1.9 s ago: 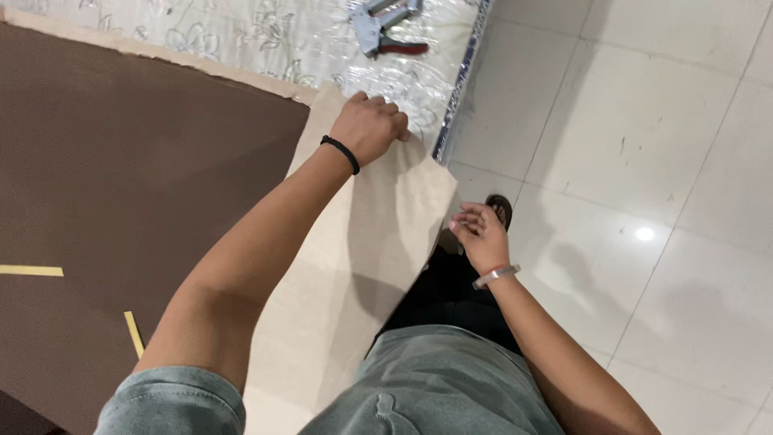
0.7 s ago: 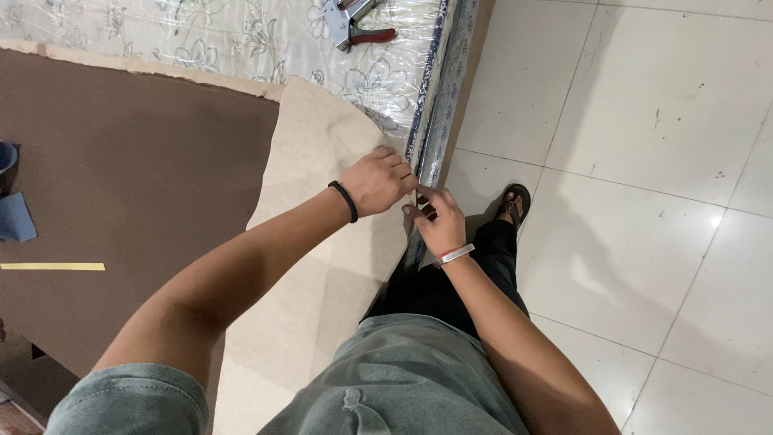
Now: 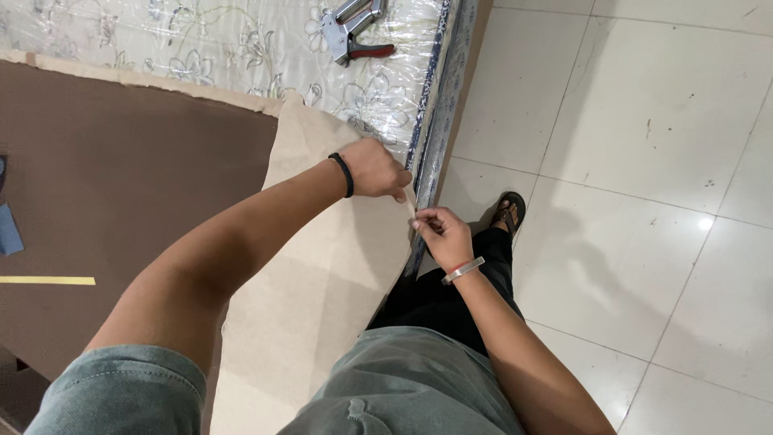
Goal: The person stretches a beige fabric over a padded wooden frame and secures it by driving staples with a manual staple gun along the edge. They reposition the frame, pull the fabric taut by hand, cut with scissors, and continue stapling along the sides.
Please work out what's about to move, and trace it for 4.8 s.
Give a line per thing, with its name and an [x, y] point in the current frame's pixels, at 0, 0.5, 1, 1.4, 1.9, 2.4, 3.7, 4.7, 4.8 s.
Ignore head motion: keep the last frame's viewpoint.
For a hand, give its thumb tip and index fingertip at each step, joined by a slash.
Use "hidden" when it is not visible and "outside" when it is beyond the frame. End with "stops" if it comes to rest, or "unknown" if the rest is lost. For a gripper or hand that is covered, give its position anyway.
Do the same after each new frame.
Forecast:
metal staple gun: [351, 31] [351, 31] [351, 31] [351, 31] [351, 31] [343, 37] [430, 170] [428, 187] [433, 191]
beige fabric: [312, 288] [315, 276] [322, 268] [325, 269] [322, 257] [258, 309] [261, 320] [257, 324] [258, 329]
left hand: [401, 201]/[388, 181] [405, 194]/[404, 179] [406, 189]/[402, 181] [410, 183]/[405, 172] [409, 176]/[406, 173] [401, 168]/[394, 164] [413, 159]/[408, 153] stops
right hand: [414, 221]/[419, 213] [410, 213]/[417, 210] [414, 207]/[420, 207] [412, 202]/[426, 200] [422, 123]/[427, 112] [369, 81]/[348, 18] [457, 180]/[454, 166] [461, 190]/[455, 178] [468, 193]/[453, 179]

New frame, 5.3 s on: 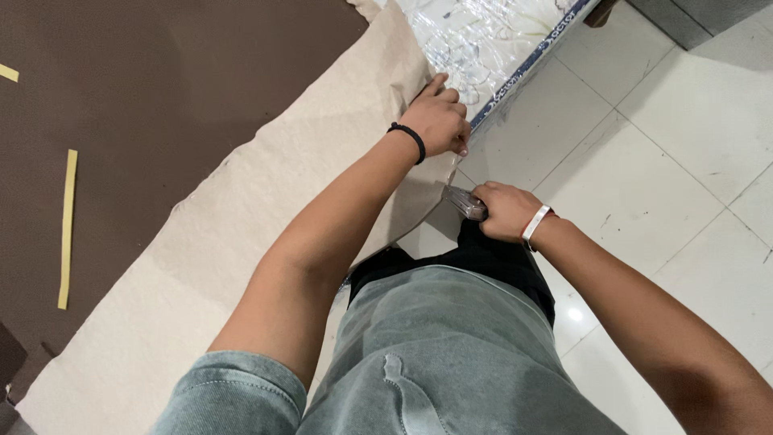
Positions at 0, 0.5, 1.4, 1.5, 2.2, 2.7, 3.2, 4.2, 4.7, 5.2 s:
metal staple gun: [466, 203] [467, 201] [503, 30] [503, 30] [503, 30] [503, 30] [503, 30] [503, 30] [503, 30] [492, 14]
beige fabric: [223, 242] [227, 245] [287, 221] [292, 225] [304, 212] [309, 214] [306, 216] [314, 212] [228, 230] [229, 232]
left hand: [460, 157]/[458, 145] [460, 159]/[457, 147] [408, 102]/[402, 92] [413, 102]/[407, 98] [410, 92]/[411, 93] [409, 92]/[411, 93] [406, 92]/[411, 95] [422, 80]/[417, 73] [416, 84]/[416, 73] [430, 94]/[424, 73]
right hand: [486, 218]/[476, 200] [484, 218]/[484, 202] [459, 116]/[464, 96] [445, 147]/[449, 132] [442, 147]/[447, 147] [441, 160]/[445, 158] [437, 154]/[447, 157] [436, 123]/[444, 115] [435, 119]/[437, 115] [454, 84]/[460, 63]

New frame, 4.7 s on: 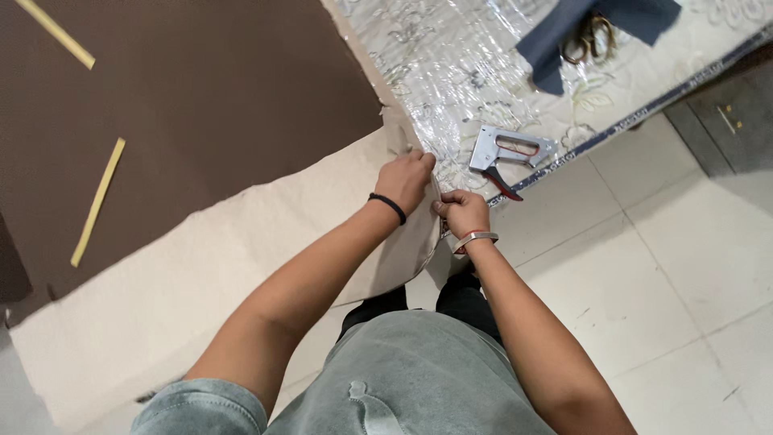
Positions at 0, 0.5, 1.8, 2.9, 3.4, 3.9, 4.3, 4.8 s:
metal staple gun: [506, 153] [502, 145] [457, 204] [483, 264] [478, 287] [474, 266] [475, 259] [485, 247]
beige fabric: [230, 260] [228, 268] [225, 271] [226, 264] [260, 214] [246, 248] [239, 261] [239, 269]
left hand: [425, 177]/[428, 167] [434, 191]/[434, 170] [443, 189]/[443, 171] [436, 230]/[435, 224] [432, 237]/[433, 234] [453, 234]/[449, 224] [460, 233]/[457, 223] [459, 215]/[460, 208]
right hand: [436, 204]/[440, 199] [461, 181]/[472, 163] [491, 212]/[482, 196] [493, 284]/[490, 257] [483, 307]/[485, 279] [488, 280]/[482, 259] [492, 272]/[486, 251] [508, 257]/[502, 239]

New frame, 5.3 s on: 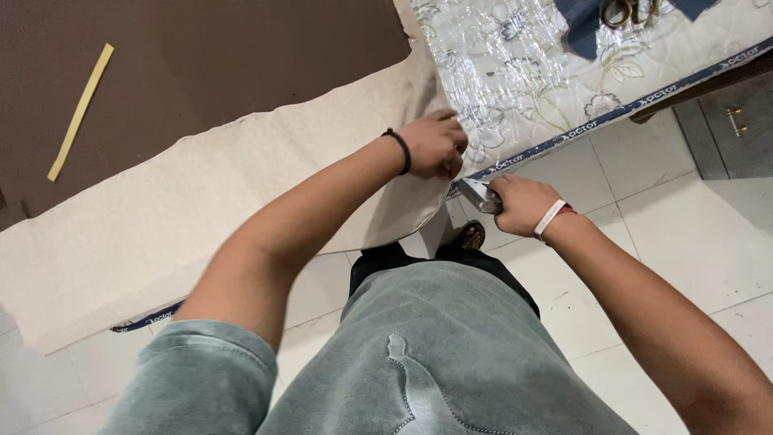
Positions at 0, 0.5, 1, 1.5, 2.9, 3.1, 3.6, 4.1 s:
metal staple gun: [479, 196] [477, 210] [465, 206] [466, 196] [503, 133] [490, 93] [504, 83] [504, 83]
beige fabric: [211, 199] [198, 179] [203, 193] [208, 197] [204, 205] [213, 197] [186, 213] [196, 207]
left hand: [446, 175]/[450, 175] [433, 186]/[435, 181] [444, 176]/[443, 173] [447, 169]/[458, 161] [436, 120]/[447, 114] [398, 117]/[416, 97] [423, 94]/[432, 87] [429, 79]/[440, 77]
right hand: [503, 211]/[494, 194] [492, 224]/[490, 210] [482, 223]/[479, 202] [484, 210]/[485, 195] [507, 163]/[513, 126] [489, 126]/[500, 82] [454, 113]/[463, 104] [456, 128]/[468, 121]

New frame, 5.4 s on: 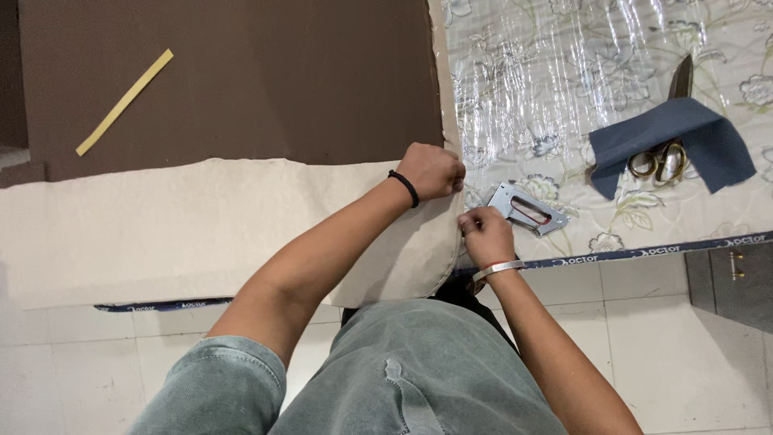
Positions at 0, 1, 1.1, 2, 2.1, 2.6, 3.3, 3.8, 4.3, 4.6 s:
metal staple gun: [524, 210] [512, 208] [506, 209] [487, 202] [486, 202] [495, 223] [486, 219] [489, 239] [493, 249] [487, 260]
beige fabric: [217, 232] [223, 231] [226, 231] [231, 229] [232, 230] [234, 231] stops
left hand: [456, 183]/[453, 179] [457, 180]/[456, 179] [456, 180]/[457, 178] [472, 181]/[469, 180] [471, 181]/[469, 180] [472, 182]/[470, 179] stops
right hand: [461, 217]/[465, 217] [491, 244]/[520, 205] [496, 236]/[520, 204] [521, 211]/[513, 204] [520, 211]/[513, 205] [528, 248]/[517, 219] [510, 234]/[514, 223] [521, 249]/[514, 235] [520, 260]/[508, 239] [519, 276]/[513, 255]

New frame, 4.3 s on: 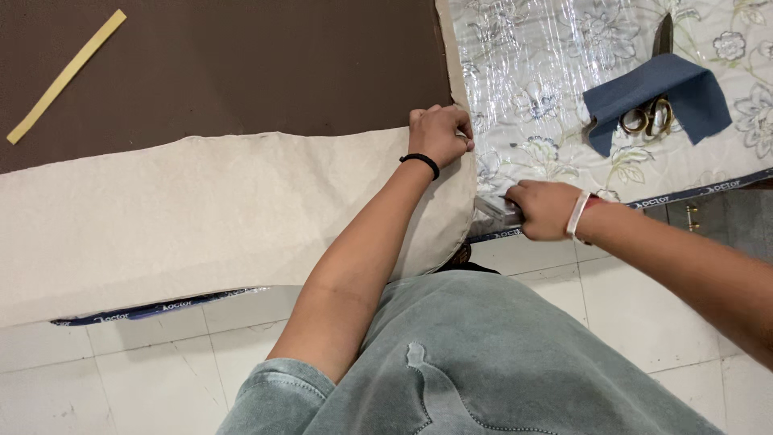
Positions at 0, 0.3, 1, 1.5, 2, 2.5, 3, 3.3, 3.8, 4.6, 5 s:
metal staple gun: [498, 210] [492, 222] [512, 203] [507, 133] [525, 129] [525, 129] [525, 129] [525, 129] [492, 135] [479, 110] [487, 124]
beige fabric: [215, 217] [219, 220] [218, 218] [211, 211] [211, 205] [207, 209] stops
left hand: [469, 146]/[466, 139] [471, 147]/[467, 141] [470, 152]/[465, 147] [417, 131]/[421, 106] [428, 129]/[428, 123] [442, 129]/[442, 128] [446, 131]/[444, 129] [446, 131]/[445, 127] [450, 116]/[442, 94] [460, 109]/[449, 100] [461, 107]/[449, 96]
right hand: [520, 221]/[506, 202] [520, 237]/[511, 217] [524, 223]/[515, 193] [482, 155]/[494, 132] [437, 153]/[443, 146] [445, 159]/[452, 157] [446, 153]/[462, 144] [459, 156]/[467, 146] [494, 168]/[507, 145] [501, 127]/[500, 120] [526, 138]/[510, 129]

